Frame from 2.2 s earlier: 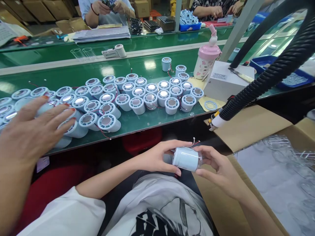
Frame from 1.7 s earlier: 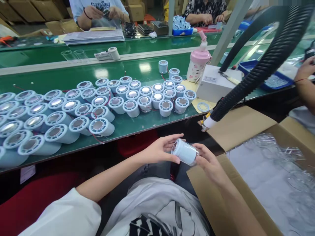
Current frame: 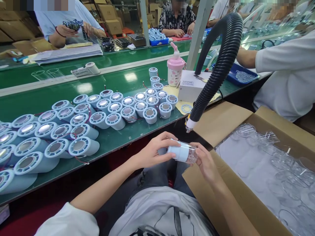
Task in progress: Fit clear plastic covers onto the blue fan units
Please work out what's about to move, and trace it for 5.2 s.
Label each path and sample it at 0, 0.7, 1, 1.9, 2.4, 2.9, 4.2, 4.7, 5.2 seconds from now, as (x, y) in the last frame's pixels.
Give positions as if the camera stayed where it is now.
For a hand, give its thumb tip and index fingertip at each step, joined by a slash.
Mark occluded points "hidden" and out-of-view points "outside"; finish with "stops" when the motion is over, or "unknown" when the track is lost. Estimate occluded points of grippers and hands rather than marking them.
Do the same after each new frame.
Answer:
light blue fan unit: (179, 152) (176, 158) (176, 163) (177, 176) (177, 178) (174, 173) hidden (115, 84) (115, 84)
clear plastic cover: (190, 155) (190, 160) (182, 164) (183, 176) (183, 178) (179, 174) hidden (118, 85) (118, 85)
light blue fan unit: hidden hidden hidden hidden (102, 142) (102, 142) (102, 142) (79, 141) (94, 157)
left hand: (176, 156)/(181, 148) (169, 169)/(179, 173) (170, 182)/(175, 149) (171, 197)/(183, 161) (171, 199)/(182, 164) (173, 191)/(177, 157) unknown
right hand: (194, 147)/(188, 147) (194, 153)/(188, 151) (187, 167)/(183, 154) (188, 174)/(185, 164) (188, 161)/(183, 177) (187, 187)/(184, 160) (266, 153)/(266, 149) unknown

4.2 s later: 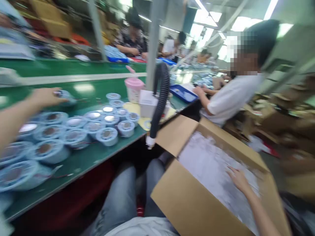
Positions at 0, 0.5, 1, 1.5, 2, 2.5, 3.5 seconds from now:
light blue fan unit: (49, 153) (32, 184) (65, 198) (123, 203) (131, 196) (134, 197) (136, 203)
clear plastic cover: hidden hidden (144, 206) (140, 189) (135, 198) (140, 196) (142, 203)

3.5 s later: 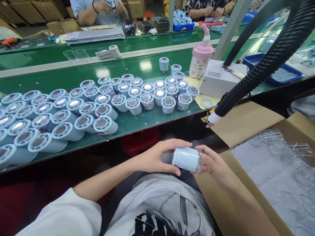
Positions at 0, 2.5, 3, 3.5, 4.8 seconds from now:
light blue fan unit: (186, 159) (141, 64) stops
clear plastic cover: (193, 161) (141, 66) stops
light blue fan unit: (105, 125) (105, 125) (101, 131) (124, 136) (182, 152)
clear plastic cover: hidden hidden hidden (200, 159) (190, 154)
left hand: (181, 179)/(194, 146) (135, 74)/(129, 74) (106, 137)/(104, 119) (121, 135)/(127, 128) (182, 162)/(186, 140)

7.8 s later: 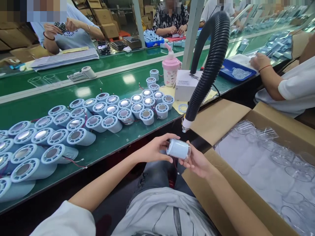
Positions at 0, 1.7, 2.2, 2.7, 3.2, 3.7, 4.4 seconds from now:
light blue fan unit: (178, 149) hidden (114, 87) stops
clear plastic cover: (183, 151) hidden (116, 87) stops
light blue fan unit: (112, 124) (112, 124) (110, 129) (130, 152) (152, 170) (159, 178) (163, 166)
clear plastic cover: hidden hidden hidden (177, 172) (170, 158) (174, 164) (173, 167)

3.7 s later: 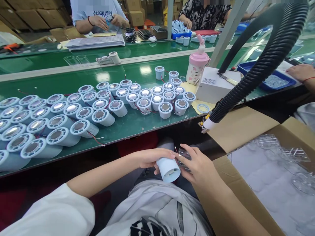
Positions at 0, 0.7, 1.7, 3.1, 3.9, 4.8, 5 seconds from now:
light blue fan unit: (168, 168) (175, 158) (182, 158) (185, 165) (185, 167) (186, 168) (186, 171)
clear plastic cover: (184, 159) (184, 162) (190, 161) (193, 168) (191, 169) (192, 171) (192, 174)
left hand: (176, 157)/(177, 163) (180, 177)/(183, 151) (182, 169)/(186, 147) (181, 186)/(192, 151) (178, 187)/(191, 153) (180, 185)/(189, 147) (178, 186)/(189, 147)
right hand: (184, 164)/(174, 154) (184, 163)/(183, 170) (191, 171)/(187, 158) (194, 178)/(195, 158) (198, 156)/(190, 164) (201, 160)/(190, 172) (202, 165)/(192, 175)

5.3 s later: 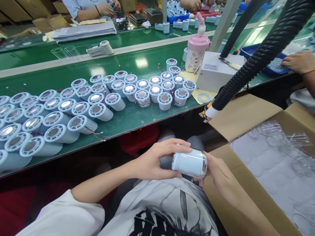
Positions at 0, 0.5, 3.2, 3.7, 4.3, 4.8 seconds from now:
light blue fan unit: (188, 163) (188, 161) (124, 50) stops
clear plastic cover: (194, 164) (193, 162) (124, 52) stops
light blue fan unit: (100, 112) (100, 112) hidden (84, 117) (119, 147) (174, 144)
clear plastic cover: hidden hidden hidden hidden (178, 152) (187, 147)
light blue fan unit: (115, 102) (115, 102) (118, 119) stops
left hand: (182, 181)/(194, 153) (182, 181)/(193, 144) (127, 124)/(120, 113) (114, 130)/(111, 112) (139, 128)/(145, 136) (180, 156)/(180, 136)
right hand: (204, 154)/(193, 164) (195, 174)/(193, 151) unknown

